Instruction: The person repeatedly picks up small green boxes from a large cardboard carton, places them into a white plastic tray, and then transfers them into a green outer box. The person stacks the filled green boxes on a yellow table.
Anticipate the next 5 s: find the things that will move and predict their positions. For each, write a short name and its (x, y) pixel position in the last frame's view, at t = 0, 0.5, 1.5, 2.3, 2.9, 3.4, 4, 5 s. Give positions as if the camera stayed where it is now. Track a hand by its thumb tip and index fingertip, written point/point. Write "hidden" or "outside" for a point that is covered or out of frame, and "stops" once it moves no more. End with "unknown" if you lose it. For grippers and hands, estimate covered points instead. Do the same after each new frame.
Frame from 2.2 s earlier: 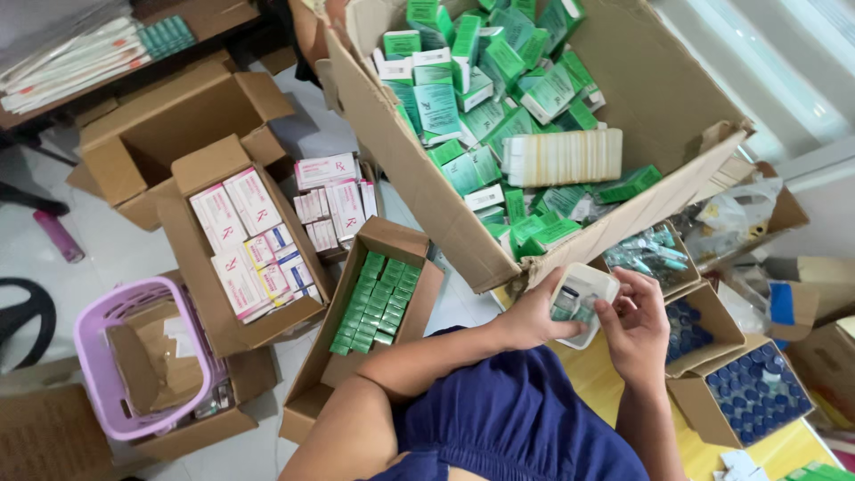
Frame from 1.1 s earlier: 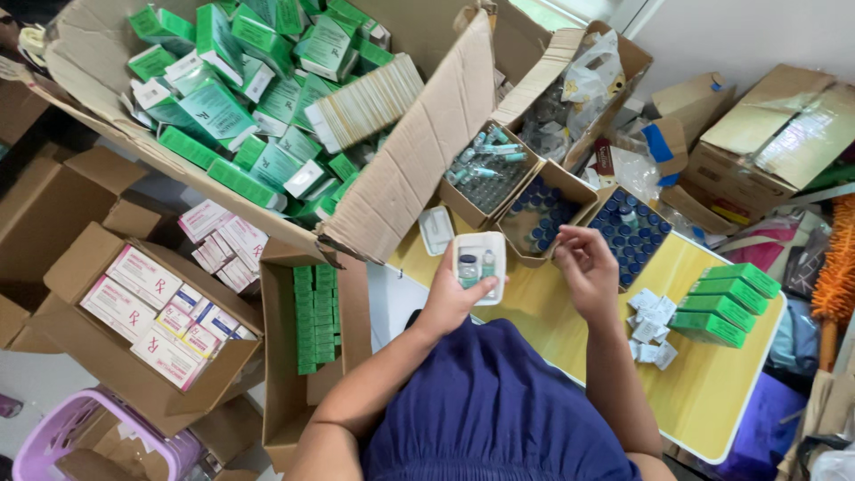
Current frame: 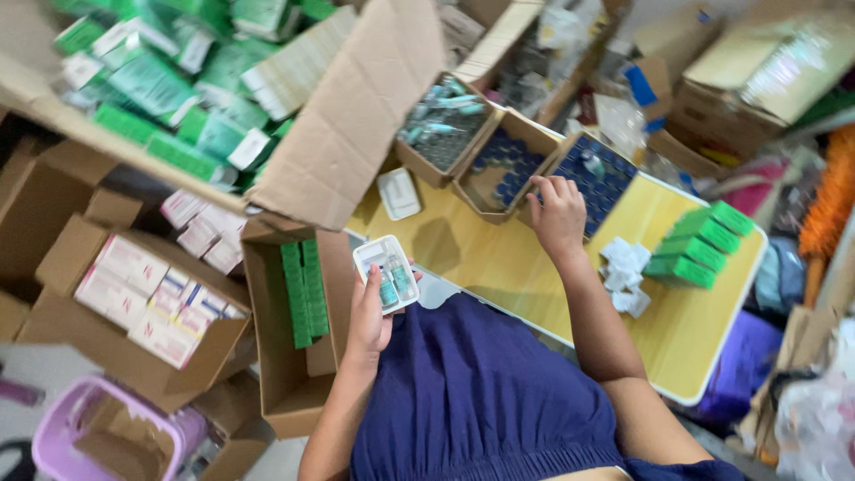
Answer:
white plastic tray with vial and ampoule: (386, 274) (500, 271) (515, 271) (491, 274) (409, 238) (373, 143) (383, 128) (490, 184)
folded paper leaflet: hidden (629, 288) (552, 294) (490, 274) (407, 244) (372, 152) (381, 134) (489, 188)
left hand: (372, 265)/(384, 248) (496, 257)/(507, 249) (492, 252)/(517, 246) (492, 268)/(488, 250) (409, 234)/(398, 210) (334, 133)/(318, 94) (237, 69)/(239, 73) (413, 153)/(426, 150)
right hand: (531, 197)/(534, 182) (623, 292)/(644, 284) (553, 297)/(555, 284) (501, 271)/(497, 257) (436, 230)/(420, 216) (370, 162)/(377, 118) (376, 140)/(390, 111) (488, 195)/(485, 169)

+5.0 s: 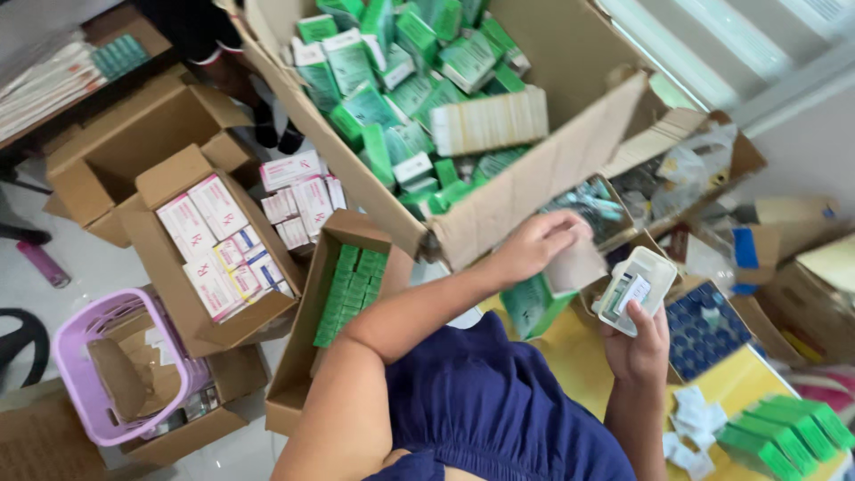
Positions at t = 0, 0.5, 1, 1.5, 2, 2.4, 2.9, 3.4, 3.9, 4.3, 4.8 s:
white plastic tray with vial and ampoule: (636, 290) (679, 370) (702, 369) (728, 372) (691, 367) (717, 346) (687, 335) (681, 335) (661, 328) (657, 330) (642, 328)
folded paper leaflet: (633, 294) (674, 377) (699, 372) (724, 373) (686, 369) (709, 347) (681, 334) (674, 334) (658, 327) (657, 328) (640, 329)
green medicine box: (545, 294) (569, 400) (614, 419) (609, 337) (619, 314) (625, 321) (621, 325) (626, 330) (611, 326) (620, 328) (622, 336)
left hand: (583, 234)/(593, 235) (595, 344)/(587, 335) (608, 406)/(596, 375) (586, 298)/(601, 304) (600, 344)/(614, 318) (595, 345)/(619, 354) (593, 361)/(618, 358) (597, 365)/(620, 359) (592, 359)/(618, 347) (596, 366)/(622, 357) (602, 362)/(630, 365)
right hand: (633, 301)/(633, 273) (669, 385)/(661, 344) (701, 383)/(679, 349) (726, 380)/(724, 355) (692, 380)/(685, 346) (707, 348)/(715, 326) (675, 336)/(695, 314) (673, 337)/(694, 322) (655, 329)/(676, 316) (653, 331)/(675, 318) (630, 329)/(650, 325)

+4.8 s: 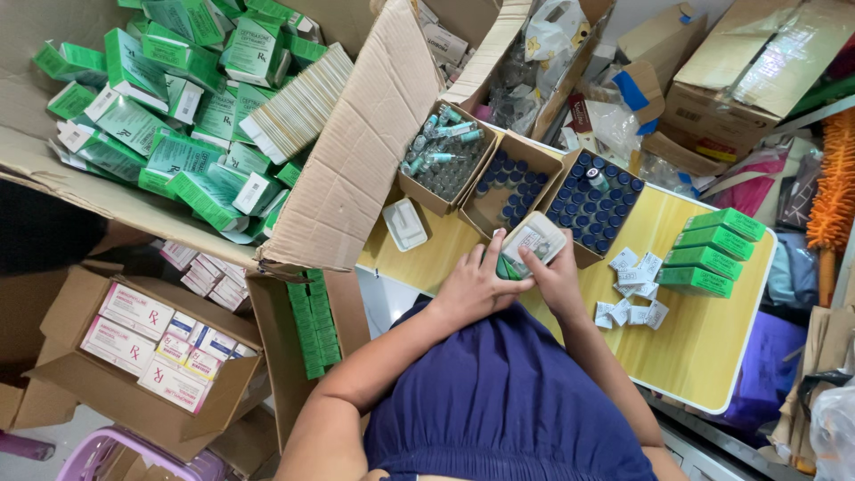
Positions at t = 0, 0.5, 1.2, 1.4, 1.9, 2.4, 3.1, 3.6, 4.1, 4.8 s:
white plastic tray with vial and ampoule: (533, 242) (516, 250) hidden hidden hidden hidden hidden hidden hidden hidden
green medicine box: (509, 265) (507, 262) (509, 266) (508, 267) (527, 274) (725, 350) (686, 305) (677, 286) stops
left hand: (513, 292)/(534, 282) (512, 298)/(530, 282) (513, 291)/(502, 233) (512, 290)/(499, 229) (537, 294)/(535, 233) (578, 305)/(585, 254) (594, 319)/(601, 271) (565, 306)/(559, 260) (436, 300)/(412, 272) (386, 267)/(361, 237)
right hand: (523, 248)/(539, 234) (513, 251)/(517, 248) (522, 262)/(538, 232) (525, 256)/(529, 243) (529, 281)/(538, 257) (741, 362)/(776, 346) (680, 305)/(741, 310) (625, 298)/(652, 287) (471, 255)/(470, 240) (401, 243)/(402, 238)

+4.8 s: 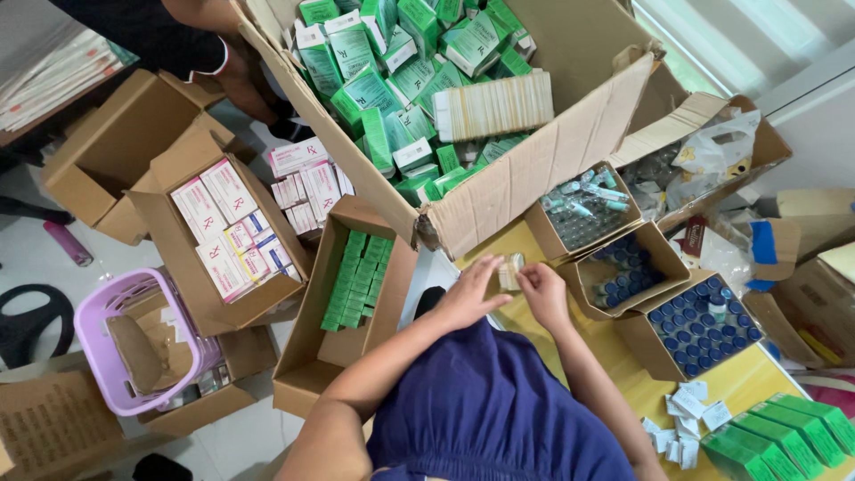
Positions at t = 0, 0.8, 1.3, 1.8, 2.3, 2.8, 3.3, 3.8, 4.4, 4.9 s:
white plastic tray: (510, 273) (545, 285) (641, 303) (594, 286) (495, 279) (491, 275) (532, 265) (549, 262) (544, 281) (530, 303)
white plastic tray: (508, 275) (539, 289) (510, 280) (522, 279) (523, 266) stops
glass ampoule with teal label: hidden hidden hidden hidden hidden (584, 206) (568, 262) (557, 264) (556, 284) (543, 307)
left hand: (508, 294)/(498, 255) (540, 274)/(545, 274) (505, 270)/(511, 272) (536, 274)/(526, 269) (489, 265)/(504, 260) (477, 254)/(499, 256) (527, 255)/(534, 237) (541, 264)/(548, 237) (536, 281)/(531, 251) (535, 307)/(544, 282)
right hand: (518, 277)/(521, 273) (558, 321)/(562, 317) (667, 336)/(667, 333) (621, 321)/(624, 320) (574, 234)/(577, 229) (577, 208)/(584, 196) (577, 258)/(574, 240) (553, 281)/(562, 270) (561, 293)/(575, 270) (562, 299)/(565, 280)

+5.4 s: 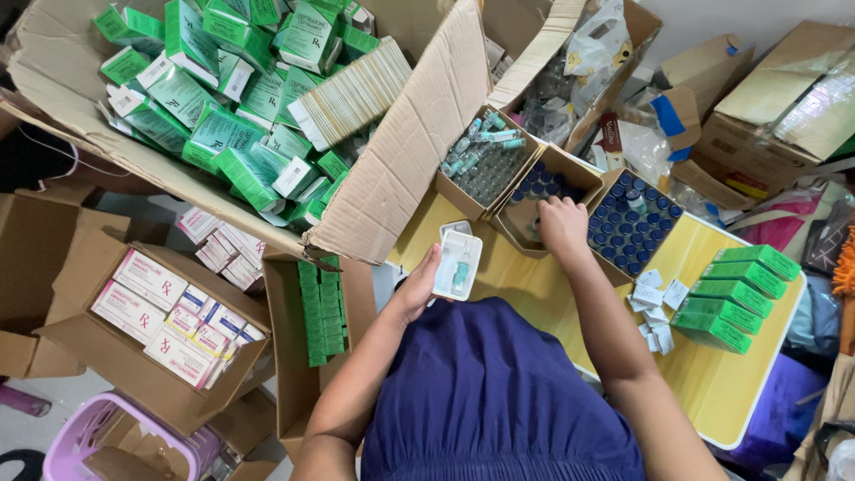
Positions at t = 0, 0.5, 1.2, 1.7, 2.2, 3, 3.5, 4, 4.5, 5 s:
white plastic tray: (457, 265) (450, 254) (479, 254) (479, 261) (502, 286) (519, 322) (508, 319) (505, 314) (497, 303) (493, 303)
glass ampoule with teal label: (462, 271) (457, 261) (484, 268) (484, 276) (509, 290) (527, 325) (516, 322) (513, 317) (506, 306) (503, 306)
glass vial with blue cap: hidden (533, 210) (479, 258) (473, 270) (493, 288) (510, 327) (499, 325) (497, 321) (489, 312) (486, 312)
folded paper leaflet: hidden hidden hidden hidden hidden hidden (650, 303) (671, 289) (648, 279) (623, 282)
left hand: (435, 247)/(459, 248) (427, 241)/(450, 240) (448, 233)/(483, 235) (476, 256)/(479, 241) (504, 296)/(503, 269) (523, 325)/(521, 302) (510, 321)/(509, 299) (508, 314)/(506, 292) (498, 305)/(497, 281) (494, 305)/(493, 280)
right hand: (543, 221)/(542, 213) (537, 218)/(542, 206) (496, 259)/(484, 238) (484, 257)/(485, 246) (559, 295)/(563, 284) (636, 314)/(651, 301) (640, 309)/(653, 297) (665, 293)/(687, 295) (649, 277)/(663, 282) (629, 276)/(632, 274)

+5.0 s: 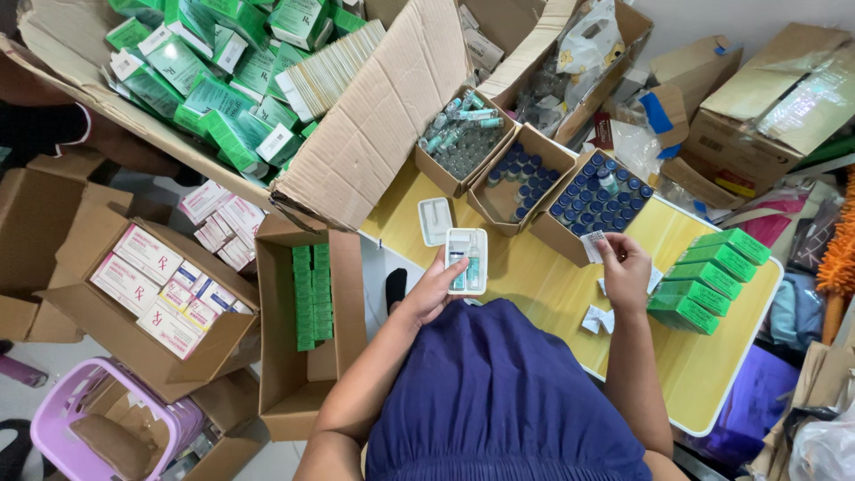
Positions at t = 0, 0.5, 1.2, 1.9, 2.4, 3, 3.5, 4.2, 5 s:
white plastic tray: (465, 261) (478, 258) (482, 254) (462, 234) (461, 168) (472, 176) (464, 169) (419, 142) (411, 150)
glass vial with blue cap: (457, 269) (470, 268) (476, 270) hidden hidden hidden hidden hidden hidden
folded paper leaflet: (593, 246) (535, 259) (487, 253) (464, 241) (457, 182) (464, 187) (455, 178) (413, 153) (405, 160)
stack of nested plastic trays: (330, 69) (330, 69) (330, 69) (330, 69) (330, 69) (358, 79) (366, 86) (316, 50) (319, 30)
left hand: (464, 260)/(466, 240) (469, 248)/(479, 242) (469, 244)/(478, 238) (452, 232)/(461, 218) (405, 161)/(395, 122) (418, 33)/(419, 30) (392, 36)/(393, 41) (308, 23)/(309, 15) (318, 26)/(321, 12)
right hand: (599, 240)/(602, 239) (543, 258)/(548, 255) (496, 265)/(497, 255) (469, 244)/(473, 229) (459, 181)/(460, 157) (465, 185)/(478, 164) (457, 175)/(469, 156) (414, 149)/(422, 129) (405, 156)/(414, 136)

